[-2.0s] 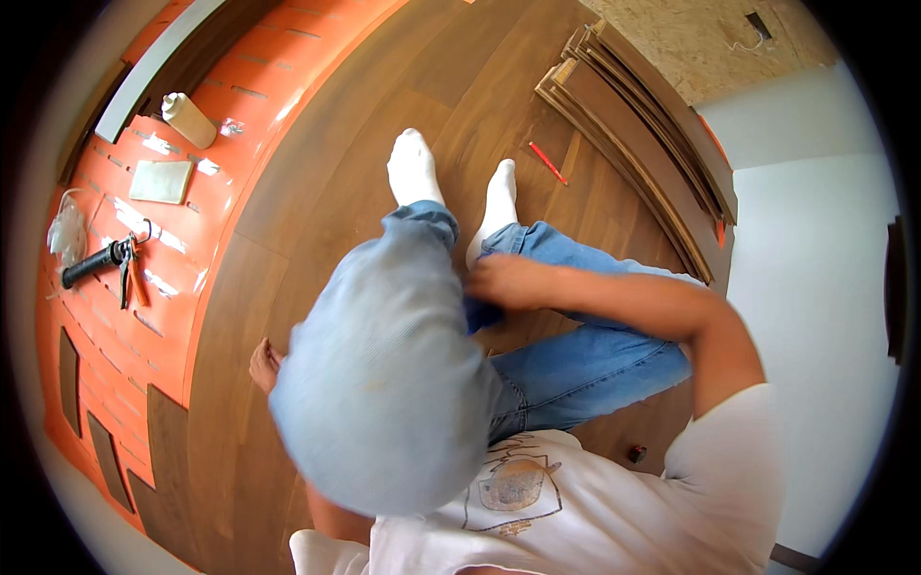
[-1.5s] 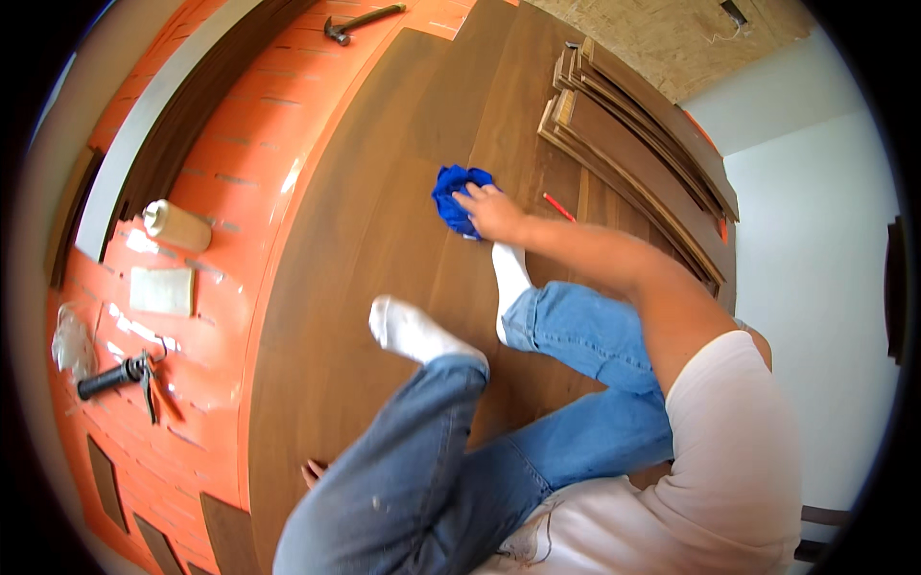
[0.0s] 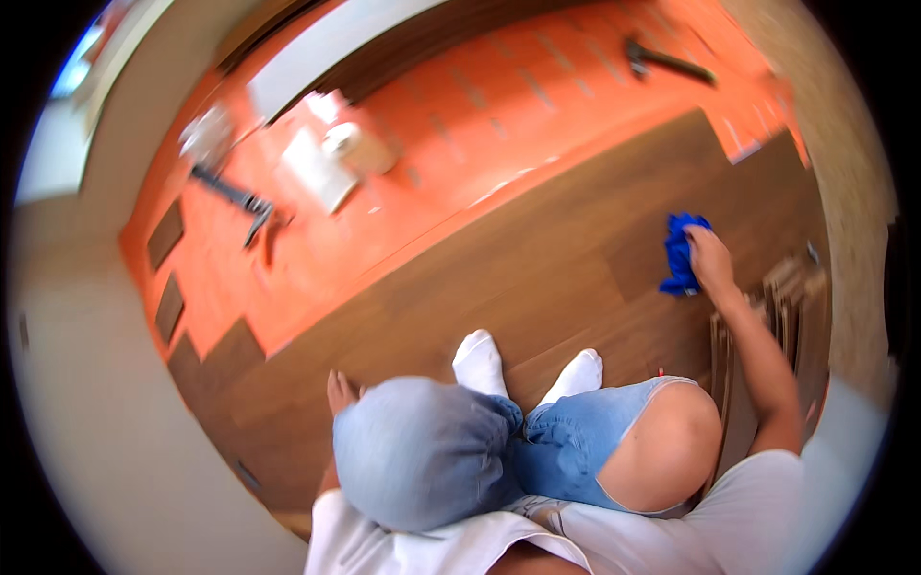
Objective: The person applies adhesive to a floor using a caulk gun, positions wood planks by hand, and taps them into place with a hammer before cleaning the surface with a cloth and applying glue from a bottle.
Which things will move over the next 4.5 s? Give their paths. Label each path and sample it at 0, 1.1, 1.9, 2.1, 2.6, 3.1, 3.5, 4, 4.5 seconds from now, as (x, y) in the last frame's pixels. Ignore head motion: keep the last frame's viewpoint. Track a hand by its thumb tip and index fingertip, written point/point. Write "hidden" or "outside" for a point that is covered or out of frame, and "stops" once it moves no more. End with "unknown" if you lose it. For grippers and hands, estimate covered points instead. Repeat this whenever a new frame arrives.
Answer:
white glue bottle: (360, 149) (360, 149) (356, 206) (337, 232) (279, 130) (289, 227) (276, 291) (277, 307) (267, 308)
left hand: (357, 380)/(343, 372) (374, 198)/(351, 177) (324, 204)/(343, 192) (299, 251)/(330, 226) (314, 335)/(316, 329) (273, 378)/(267, 379) stops
right hand: (694, 236)/(688, 227) (652, 271)/(653, 252) (414, 227)/(393, 173) (350, 247)/(339, 197) (273, 150)/(258, 116) (279, 247)/(276, 218) (264, 302)/(265, 281) (265, 314)/(265, 296) (259, 324)/(259, 305)

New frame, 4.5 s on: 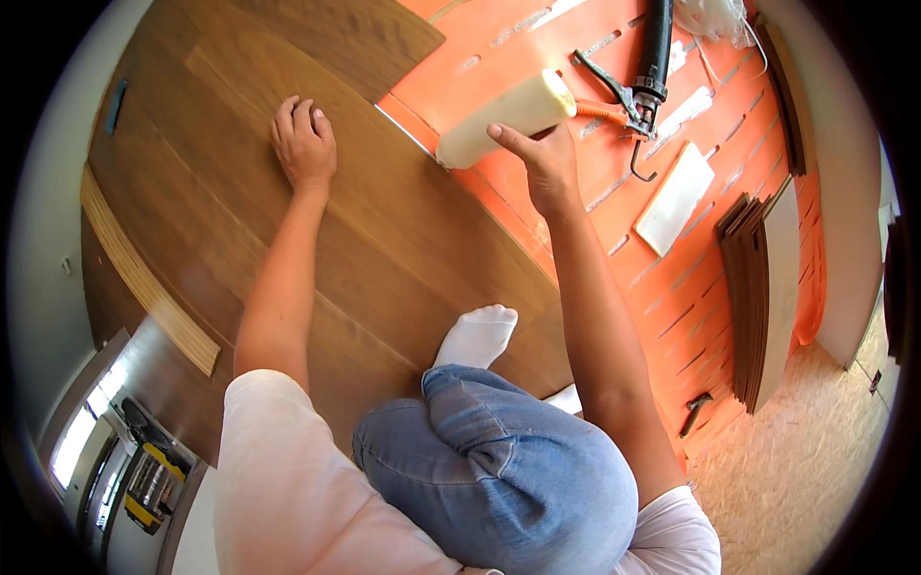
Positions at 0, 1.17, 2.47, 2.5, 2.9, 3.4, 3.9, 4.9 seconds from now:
white glue bottle: (505, 121) (613, 282) (678, 403) (677, 404) (682, 409) (683, 426) (685, 429) (724, 363)
left hand: (318, 111)/(310, 101) (305, 109)/(299, 99) (481, 347)/(501, 337) (483, 347)/(501, 335) (476, 342)/(496, 333) (463, 337)/(482, 326) (465, 341)/(483, 328) (581, 132)/(588, 113)
right hand: (493, 129)/(507, 104) (614, 280)/(624, 269) (681, 400)/(684, 396) (681, 401)/(684, 398) (682, 406)/(688, 402) (686, 423)/(690, 423) (679, 431)/(687, 428) (669, 251)/(688, 235)

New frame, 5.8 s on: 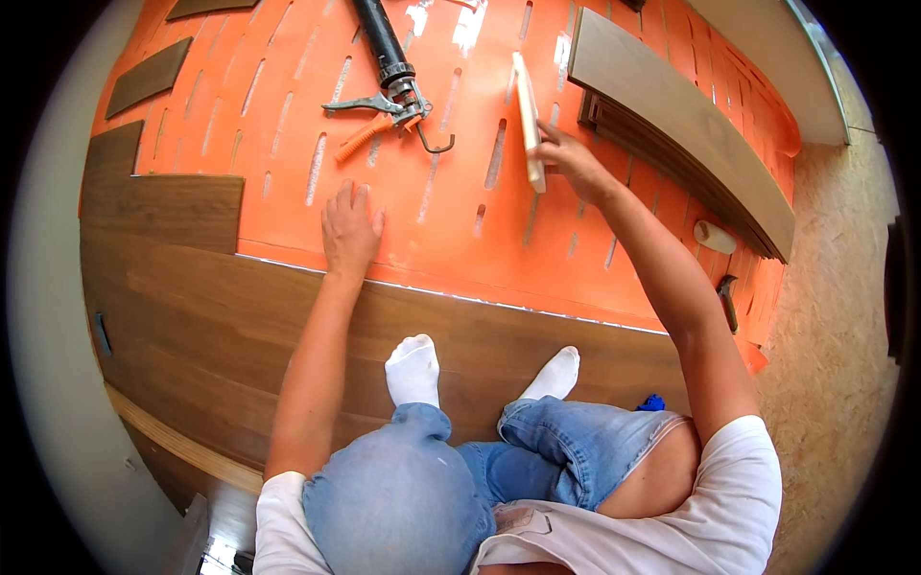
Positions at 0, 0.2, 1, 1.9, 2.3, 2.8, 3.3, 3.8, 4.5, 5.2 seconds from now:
white rectangular tapping block: (528, 122) (543, 126) outside (547, 0) stops
black caulk gun with orange handle: (386, 46) (386, 46) (386, 46) (384, 37) outside (495, 161) (517, 156) (486, 100) (479, 76) (468, 135)
left hand: (377, 208)/(364, 188) (375, 205)/(362, 186) (355, 138)/(350, 131) (351, 136)/(344, 133) (351, 127)/(344, 128) (454, 118)/(487, 130) (413, 118)/(451, 126) (399, 62)/(439, 72) (401, 40)/(439, 51) (383, 95)/(427, 101)
right hand: (534, 150)/(525, 130) (560, 145)/(532, 135) outside (384, 58)/(405, 34) (459, 31)/outside (603, 213)/(578, 155) (675, 289)/(664, 246) (649, 229)/(609, 208) (611, 198)/(595, 190) (626, 262)/(609, 245)

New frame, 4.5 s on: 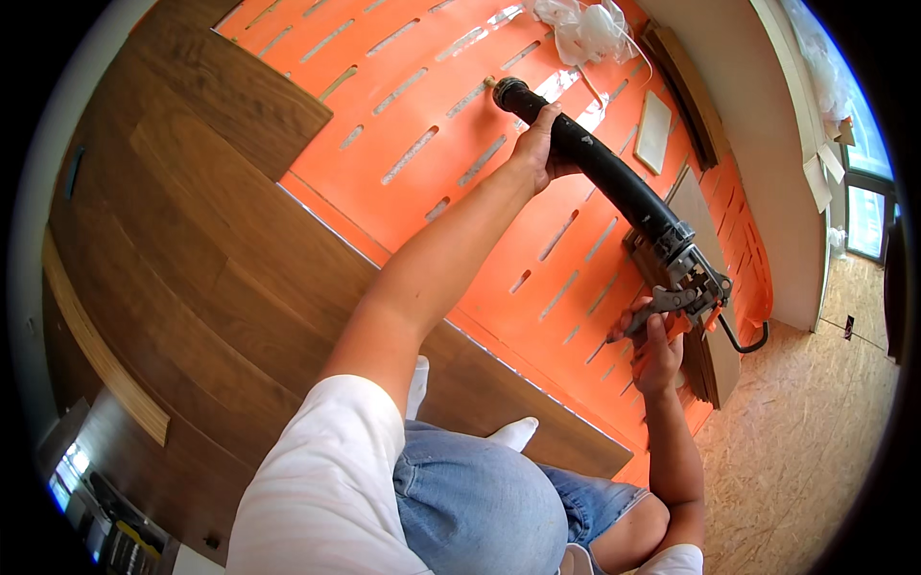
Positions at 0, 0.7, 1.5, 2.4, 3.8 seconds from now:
black caulk gun with orange handle: (619, 184) (597, 225) (562, 279) (641, 333) (639, 332)
left hand: (557, 103)/(570, 129) (528, 140)/(546, 165) (481, 195)/(507, 216) (617, 263)/(611, 288) (621, 257)/(621, 286)
right hand: (654, 316)/(642, 305) (646, 365)/(631, 348) (626, 398)/(610, 391) (649, 462)/(632, 440) (620, 446)/(614, 440)

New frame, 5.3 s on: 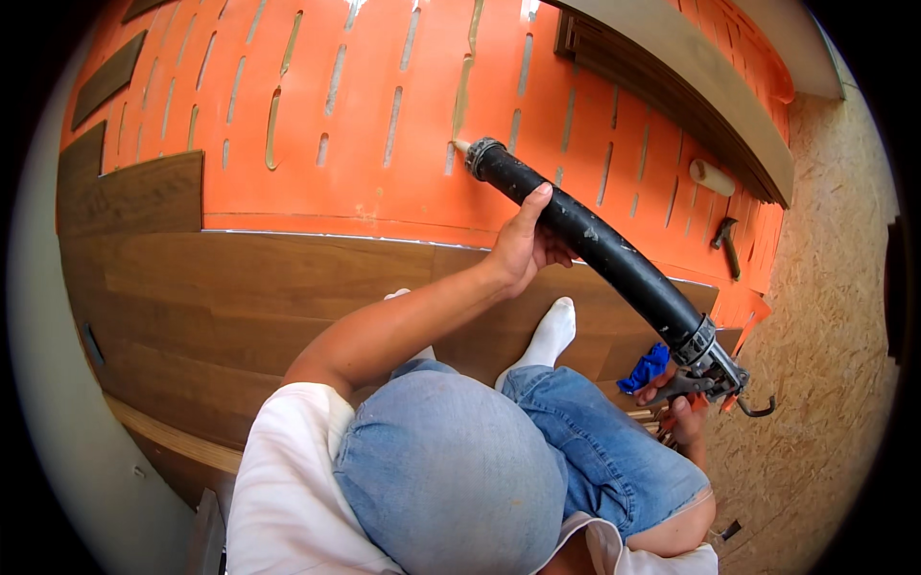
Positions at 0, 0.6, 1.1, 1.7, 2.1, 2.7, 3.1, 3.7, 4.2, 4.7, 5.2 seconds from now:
black caulk gun with orange handle: (604, 252) (603, 276) (621, 294) (687, 244) (685, 214) (666, 264) (657, 284) (635, 334) (644, 343) (670, 339) (706, 330)
left hand: (543, 185)/(573, 217) (531, 205)/(560, 234) (557, 207)/(582, 238) (662, 160)/(663, 193) (652, 136)/(659, 172) (645, 188)/(648, 224) (641, 206)/(643, 243) (626, 255)/(630, 291) (629, 256)/(637, 293) (663, 254)/(659, 295) (528, 334)/(518, 325)
right hand: (677, 401)/(662, 380) (675, 414)/(662, 392) (727, 449)/(659, 400) (683, 363)/(678, 348) (689, 334)/(680, 327) (672, 394)/(660, 380) (659, 408)/(647, 401) (639, 454)/(633, 451) (695, 485)/(651, 442) (670, 457)/(663, 437) (701, 439)/(690, 419)

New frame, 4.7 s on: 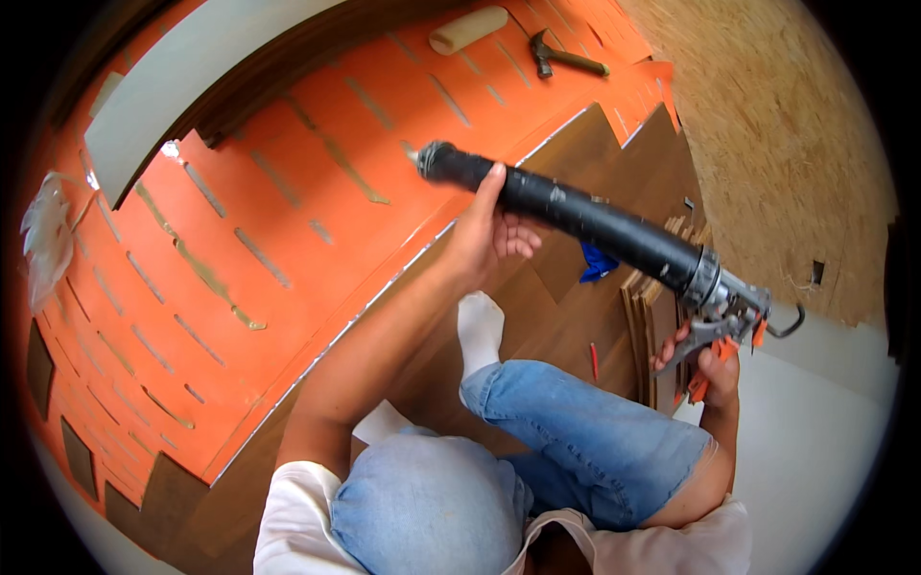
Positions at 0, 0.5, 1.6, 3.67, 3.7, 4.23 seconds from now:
black caulk gun with orange handle: (599, 226) (629, 163) (596, 28) (571, 20) stops
long brown wood plank: (237, 32) (237, 32) (237, 32) outside outside outside
left hand: (494, 165)/(542, 199) (471, 354)/(458, 352) (249, 313)/(247, 290) (309, 40)/outside (324, 30)/outside outside
right hand: (707, 359)/(684, 333) (728, 301)/(698, 283) (598, 59)/(610, 45) outside outside outside

